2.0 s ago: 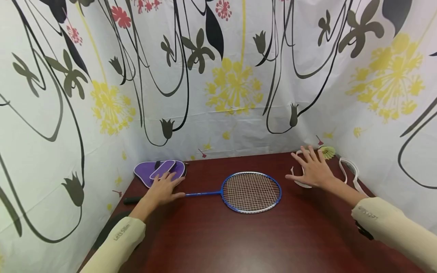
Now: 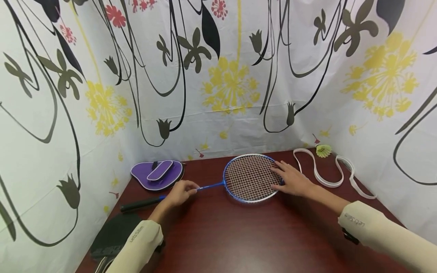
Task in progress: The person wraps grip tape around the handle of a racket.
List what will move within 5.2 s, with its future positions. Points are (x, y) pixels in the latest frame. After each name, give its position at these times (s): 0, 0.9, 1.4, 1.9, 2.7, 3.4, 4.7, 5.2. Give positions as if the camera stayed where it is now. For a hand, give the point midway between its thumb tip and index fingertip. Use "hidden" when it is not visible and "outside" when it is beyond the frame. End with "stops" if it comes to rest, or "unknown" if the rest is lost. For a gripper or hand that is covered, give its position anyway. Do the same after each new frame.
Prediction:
blue badminton racket: (214, 185) (227, 158) (233, 143) (234, 130) (235, 124) (228, 120) (217, 121) (216, 121)
white grip tape strip: (331, 185) (331, 185) (331, 185) (331, 185) (331, 185) (331, 185) (340, 181) (333, 184)
left hand: (201, 190) (217, 170) (226, 158) (232, 150) (237, 154) (240, 167) (236, 163) (235, 163)
right hand: (276, 178) (260, 149) (246, 142) (240, 137) (238, 132) (232, 127) (292, 168) (284, 175)

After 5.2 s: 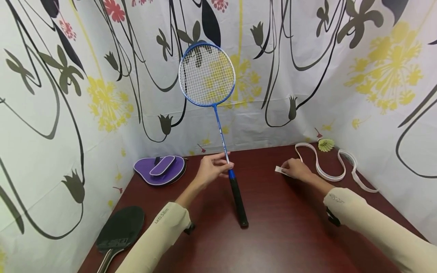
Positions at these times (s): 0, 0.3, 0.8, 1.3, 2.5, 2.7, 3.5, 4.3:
white grip tape strip: (333, 179) (334, 178) (332, 179) (328, 178) (324, 176) stops
left hand: (236, 159) (236, 158) (236, 158) (237, 158) (237, 158) (238, 158) (238, 158) (234, 176)
right hand: (285, 170) (273, 177) (259, 178) (250, 174) (240, 177) (240, 178) (238, 180) (238, 182)

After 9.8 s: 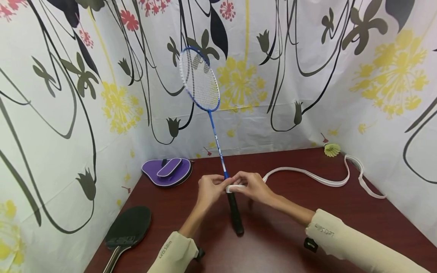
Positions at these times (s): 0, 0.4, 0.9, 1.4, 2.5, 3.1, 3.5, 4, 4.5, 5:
blue badminton racket: (212, 123) (202, 128) (206, 122) (203, 124) (195, 132) (195, 132) (195, 133) (196, 132) (200, 131) (197, 132)

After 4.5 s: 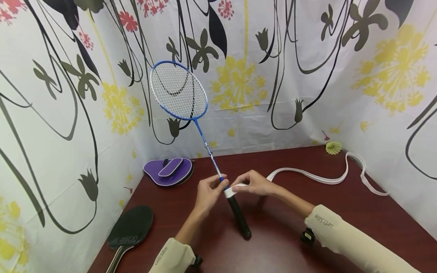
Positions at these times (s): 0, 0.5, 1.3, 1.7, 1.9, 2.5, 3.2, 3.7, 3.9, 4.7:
blue badminton racket: (200, 130) (197, 132) (199, 127) (204, 128) (200, 130) (196, 132) (191, 133) (200, 132) (203, 132) (200, 134)
left hand: (232, 179) (229, 179) (230, 175) (230, 174) (227, 174) (225, 173) (228, 176) (225, 171) stops

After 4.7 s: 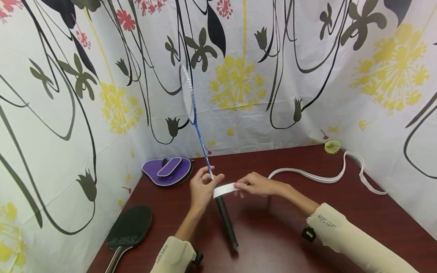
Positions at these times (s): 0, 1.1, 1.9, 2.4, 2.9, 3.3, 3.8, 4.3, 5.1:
right hand: (239, 191) (244, 203) (262, 214) (258, 205) (236, 193) (234, 193) stops

